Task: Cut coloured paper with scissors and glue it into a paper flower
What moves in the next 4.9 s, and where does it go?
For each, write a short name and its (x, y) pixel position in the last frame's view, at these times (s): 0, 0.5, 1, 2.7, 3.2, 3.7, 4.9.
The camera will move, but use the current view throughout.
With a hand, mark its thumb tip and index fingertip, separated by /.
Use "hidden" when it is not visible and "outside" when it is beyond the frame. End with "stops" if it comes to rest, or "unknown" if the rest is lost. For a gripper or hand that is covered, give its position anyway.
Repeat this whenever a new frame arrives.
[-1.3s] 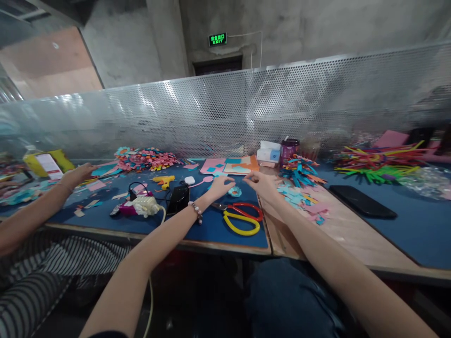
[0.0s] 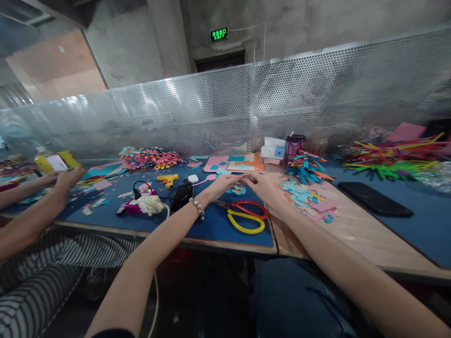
left hand: (241, 177)/(245, 182) (240, 175)/(246, 182) (240, 174)/(248, 180) (235, 180)/(232, 187) (236, 181)/(230, 189) stops
right hand: (245, 179)/(242, 176) (245, 178)/(243, 178) (244, 179)/(239, 177) (284, 181)/(286, 183) (270, 186)/(261, 186) (273, 190)/(263, 189) (264, 189)/(259, 181)

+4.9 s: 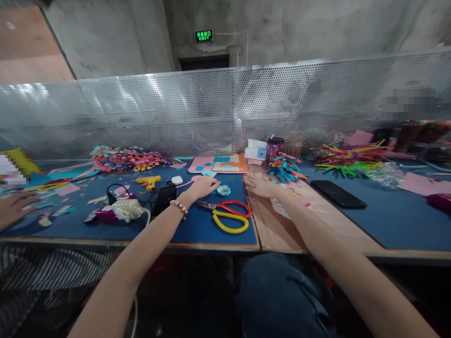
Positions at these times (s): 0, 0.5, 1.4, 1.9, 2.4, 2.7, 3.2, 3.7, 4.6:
left hand: (221, 183)/(215, 190) (221, 183)/(214, 191) (221, 183)/(213, 191) (221, 183)/(214, 191) (220, 183)/(214, 190) (220, 183)/(214, 190) (222, 183)/(215, 191) (222, 183)/(216, 190) (216, 173)/(215, 182)
right hand: (248, 188)/(243, 181) (267, 176)/(264, 174) (266, 182)/(260, 180) (264, 186)/(254, 187) (266, 197)/(253, 195) (276, 207)/(257, 201) (290, 206)/(285, 198) unknown

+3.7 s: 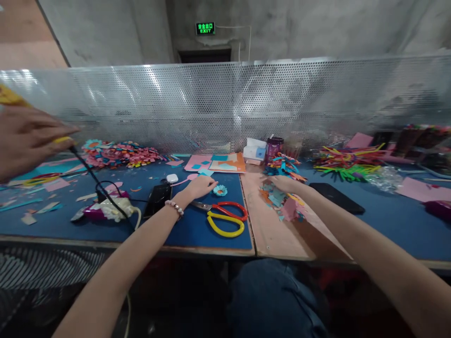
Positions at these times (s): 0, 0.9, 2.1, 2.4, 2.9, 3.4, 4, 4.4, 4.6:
blue and orange paper flower: (220, 191) (220, 191) (222, 180) (223, 176) (225, 174) stops
left hand: (218, 183)/(211, 190) (213, 173)/(211, 182) (221, 180)/(220, 179) (222, 177)/(222, 176) (220, 179)/(222, 181) stops

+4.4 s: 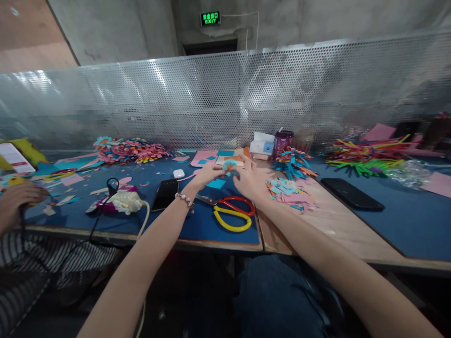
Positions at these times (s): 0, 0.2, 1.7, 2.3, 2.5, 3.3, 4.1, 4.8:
blue and orange paper flower: (230, 167) (230, 167) (231, 166) (216, 165) (209, 172) (256, 185) stops
left hand: (228, 172)/(229, 174) (228, 173)/(229, 175) (227, 173)/(228, 175) (214, 168)/(213, 172) (213, 172)/(209, 173) (213, 169)/(213, 161) (224, 184)/(223, 180) (234, 172)/(237, 175)
right hand: (238, 176)/(230, 171) (238, 177)/(230, 172) (236, 180)/(228, 171) (257, 161)/(256, 164) (247, 166)/(245, 171) (218, 197)/(216, 195) (252, 156)/(252, 160) (237, 170)/(234, 171)

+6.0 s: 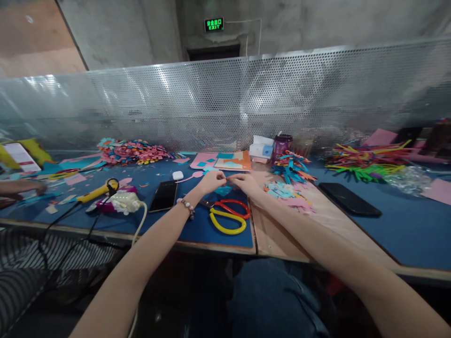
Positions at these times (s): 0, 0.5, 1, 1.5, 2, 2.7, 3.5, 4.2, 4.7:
blue and orange paper flower: (253, 188) (253, 188) (253, 188) (243, 171) stops
blue paper rectangle: (223, 191) (223, 191) (223, 191) (223, 191) (223, 191) (218, 186) (214, 186) (213, 168) (214, 169)
left hand: (225, 181)/(227, 184) (217, 173)/(217, 180) (217, 180)/(217, 185) (220, 185)/(221, 178) (221, 184)/(219, 180) (219, 184)/(214, 180) (215, 185)/(210, 180) (211, 163)/(208, 162) (211, 165)/(209, 164)
right hand: (230, 180)/(227, 180) (245, 171)/(240, 169) (251, 185)/(251, 185) (243, 171)/(243, 172) (237, 193)/(221, 194) (235, 196)/(218, 198) (256, 188)/(239, 188) (241, 198)/(219, 196) (234, 196)/(219, 195)

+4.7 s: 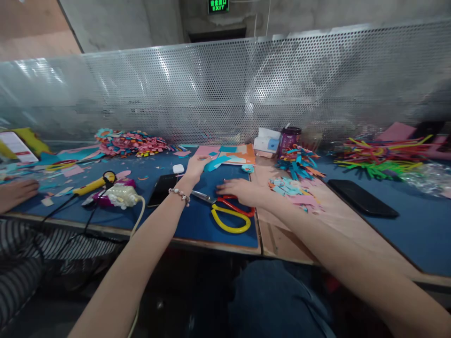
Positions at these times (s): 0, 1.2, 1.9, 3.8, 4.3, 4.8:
red and yellow scissors: (226, 210) (229, 190) (228, 178) stops
blue paper rectangle: (216, 162) (205, 158) (186, 157) (211, 185) stops
thin pink paper strip: hidden hidden hidden (183, 161) (229, 176) (238, 176)
left hand: (213, 158)/(211, 157) (204, 153)/(202, 152) (188, 151)/(187, 154) (186, 162)/(186, 161) (226, 182)/(231, 177) (230, 178)/(232, 175)
right hand: (238, 191)/(221, 190) (230, 194)/(229, 179) (222, 200)/(212, 192) (238, 180)/(238, 181) (235, 164)/(231, 169) (243, 162)/(241, 170)

